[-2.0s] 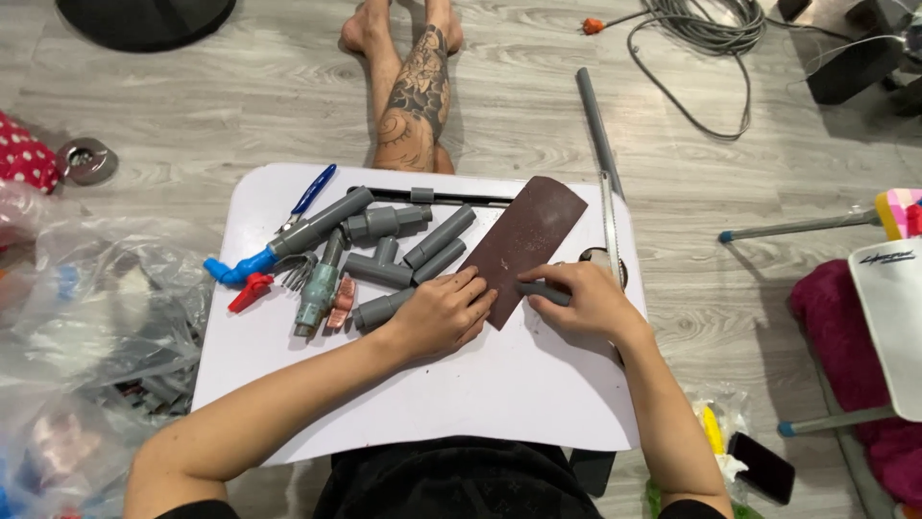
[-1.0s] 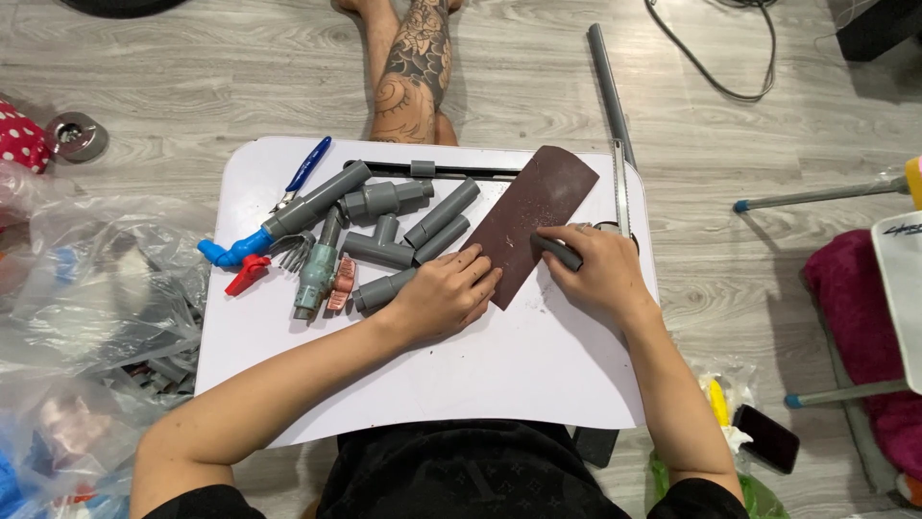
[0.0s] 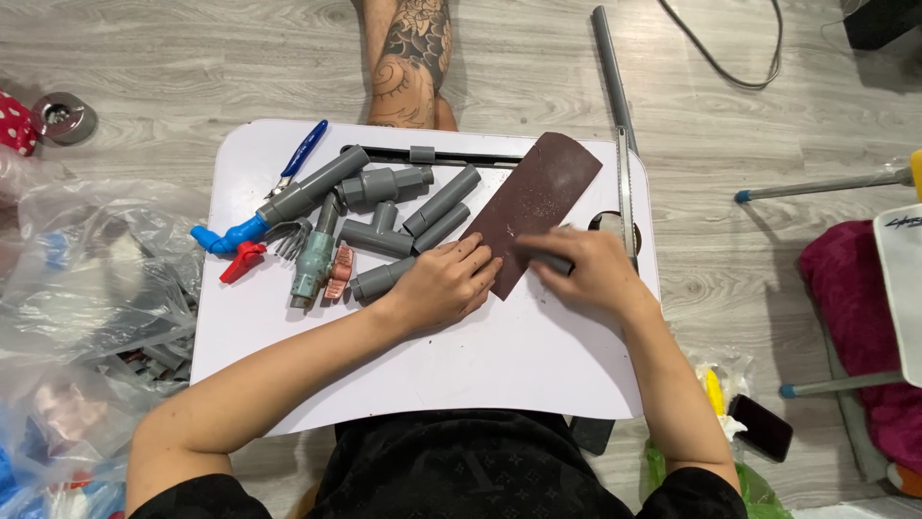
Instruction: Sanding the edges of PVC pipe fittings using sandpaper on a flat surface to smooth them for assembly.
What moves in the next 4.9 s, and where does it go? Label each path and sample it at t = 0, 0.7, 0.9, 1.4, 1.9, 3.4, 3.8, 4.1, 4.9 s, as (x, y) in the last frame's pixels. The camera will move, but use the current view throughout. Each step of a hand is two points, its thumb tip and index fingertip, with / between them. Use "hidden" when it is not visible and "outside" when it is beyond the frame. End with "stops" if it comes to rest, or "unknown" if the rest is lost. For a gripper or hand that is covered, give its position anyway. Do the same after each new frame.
short gray PVC pipe piece: (549, 259) (546, 263) (552, 252) (562, 242) (542, 264) (559, 245) (550, 254) stops
right hand: (536, 260)/(520, 242) (534, 266)/(519, 246) (540, 256)/(529, 236) (547, 247)/(538, 221) (528, 272)/(517, 248) (550, 248)/(536, 225) (538, 259)/(524, 238) (535, 260)/(520, 238) (537, 263)/(528, 241)

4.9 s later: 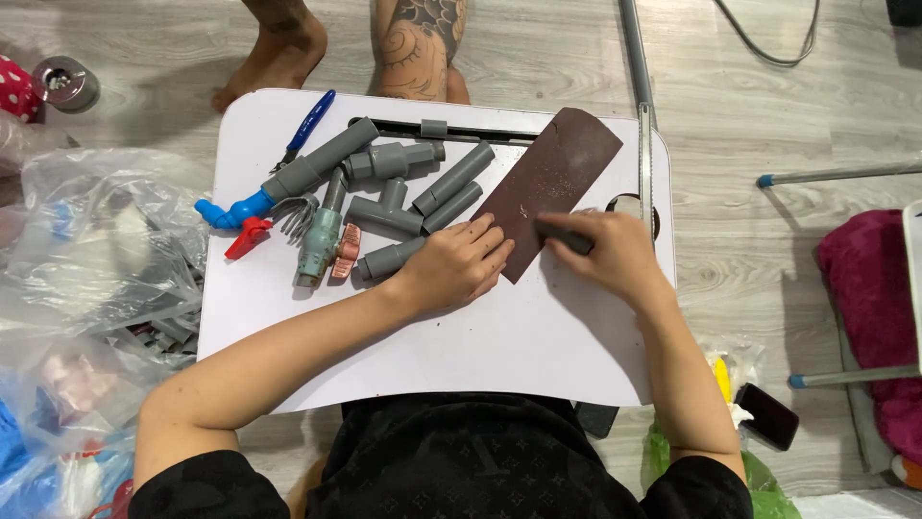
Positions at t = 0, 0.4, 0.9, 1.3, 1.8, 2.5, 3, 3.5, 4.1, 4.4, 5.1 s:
left hand: (501, 261)/(509, 242) (500, 260)/(506, 242) (612, 265)/(628, 245) (679, 432)/(681, 399) unknown
right hand: (550, 244)/(542, 221) (548, 238)/(542, 213) (555, 252)/(541, 221) (548, 252)/(539, 223) (565, 245)/(557, 225) (552, 241)/(547, 209) (548, 240)/(549, 217) (551, 247)/(547, 225) (562, 239)/(558, 216) (559, 246)/(554, 223) (568, 239)/(565, 218)

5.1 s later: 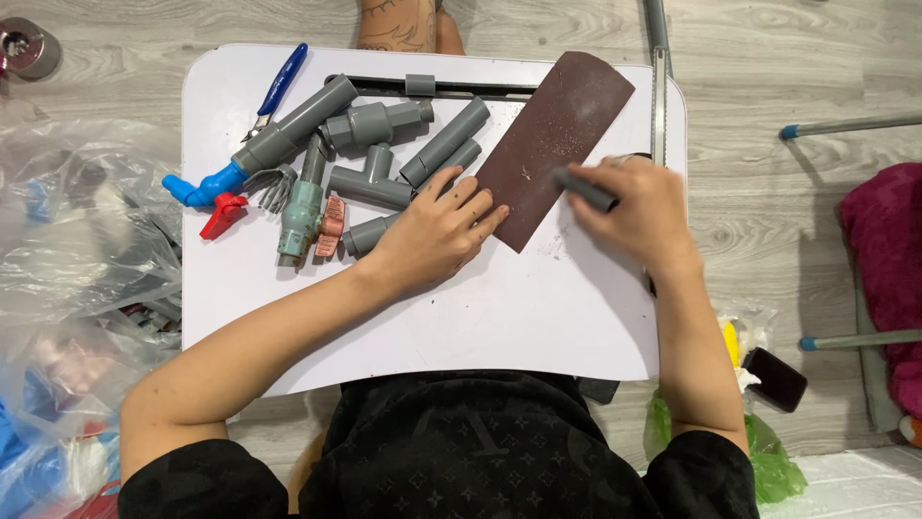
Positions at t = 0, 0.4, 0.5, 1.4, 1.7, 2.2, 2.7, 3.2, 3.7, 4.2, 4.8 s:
short gray PVC pipe piece: (586, 189) (562, 213) (575, 201) (555, 208) (559, 207) (587, 185) (563, 205) (590, 183) (566, 205) (577, 200) (575, 198)
right hand: (571, 200)/(569, 177) (556, 213)/(552, 192) (563, 208)/(558, 187) (551, 215)/(544, 190) (553, 213)/(545, 189) (570, 197)/(566, 173) (555, 213)/(549, 189) (571, 199)/(568, 172) (557, 212)/(551, 186) (566, 210)/(558, 187) (563, 208)/(556, 185)

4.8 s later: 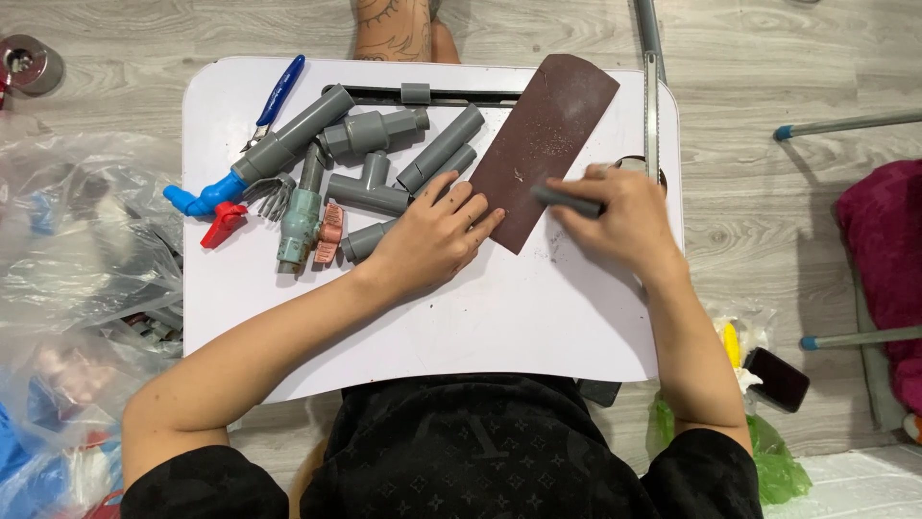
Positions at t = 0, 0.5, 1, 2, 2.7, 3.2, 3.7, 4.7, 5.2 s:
short gray PVC pipe piece: (569, 200) (580, 199) (553, 226) (559, 218) (544, 231) (558, 223) (543, 232) (558, 224) (540, 233)
left hand: (478, 233)/(497, 214) (479, 232)/(499, 213) (477, 233)/(497, 213) (490, 222)/(506, 206) (500, 213)/(490, 218) (491, 209)/(496, 208) (507, 231)/(499, 219) (497, 222)/(500, 212) (510, 236)/(500, 232)
right hand: (558, 211)/(551, 188) (563, 214)/(556, 193) (550, 228)/(541, 209) (544, 220)/(544, 201) (536, 232)/(541, 223) (548, 223)/(552, 213) (536, 234)/(539, 226) (546, 227)/(555, 214) (542, 222)/(534, 221)

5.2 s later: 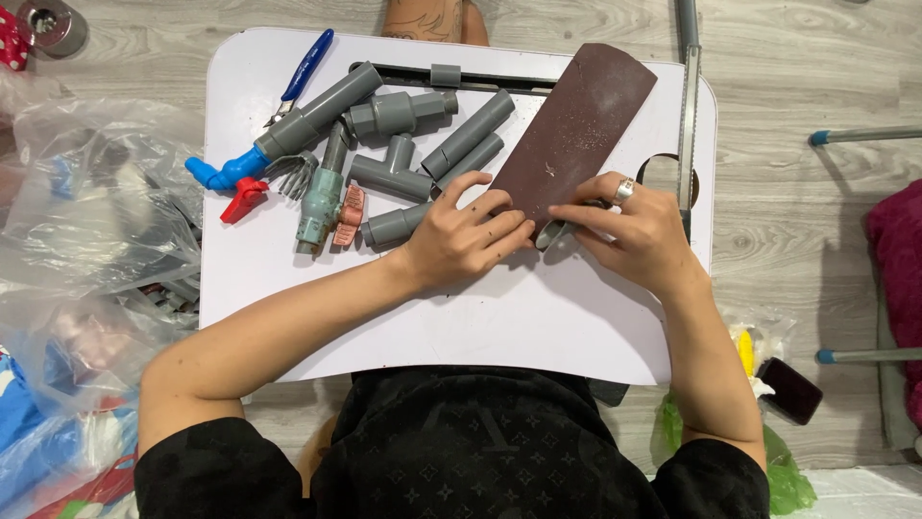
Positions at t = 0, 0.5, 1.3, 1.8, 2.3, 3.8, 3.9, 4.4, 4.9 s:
short gray PVC pipe piece: (566, 226) (562, 232) (596, 187) (590, 200) (574, 212) (587, 200) (592, 195) (594, 194) (580, 209)
left hand: (535, 228)/(525, 223) (538, 241)/(522, 226) (520, 216)/(515, 204) stops
right hand: (569, 215)/(561, 214) (565, 215)/(554, 226) (585, 194)/(588, 177) (572, 203)/(580, 187) (558, 211)/(562, 191) (568, 211)/(566, 192) (569, 209)/(570, 188) (570, 206)/(572, 185) (564, 217)/(563, 198)

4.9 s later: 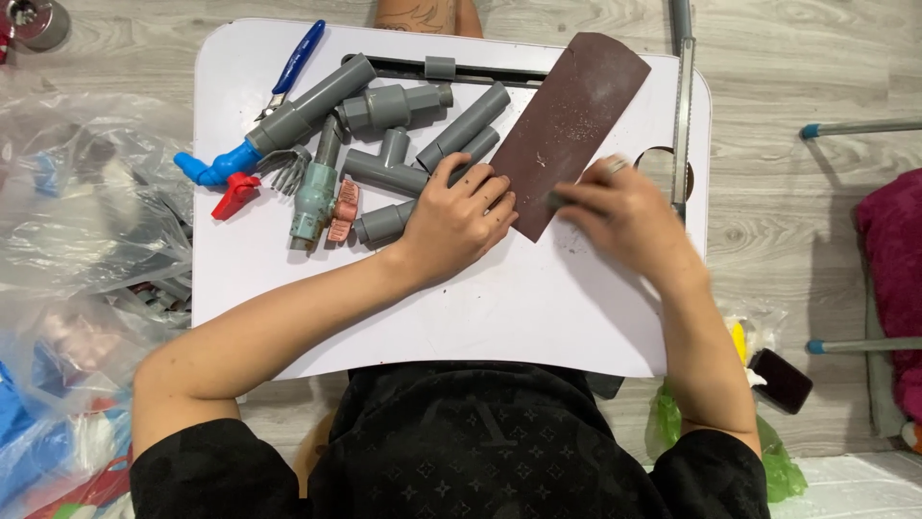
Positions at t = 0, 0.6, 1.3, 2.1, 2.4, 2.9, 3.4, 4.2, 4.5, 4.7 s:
short gray PVC pipe piece: (576, 203) (596, 188) (572, 211) (582, 201) (577, 208) (599, 190) (577, 209) (568, 217) (579, 207) (596, 184)
right hand: (561, 211)/(559, 193) (572, 199)/(574, 180) (559, 214)/(559, 194) (566, 207)/(567, 185) (563, 210)/(567, 191) (574, 202)/(579, 185) (558, 218)/(558, 196) (558, 218)/(558, 198) (561, 216)/(556, 197) (574, 198)/(576, 178)

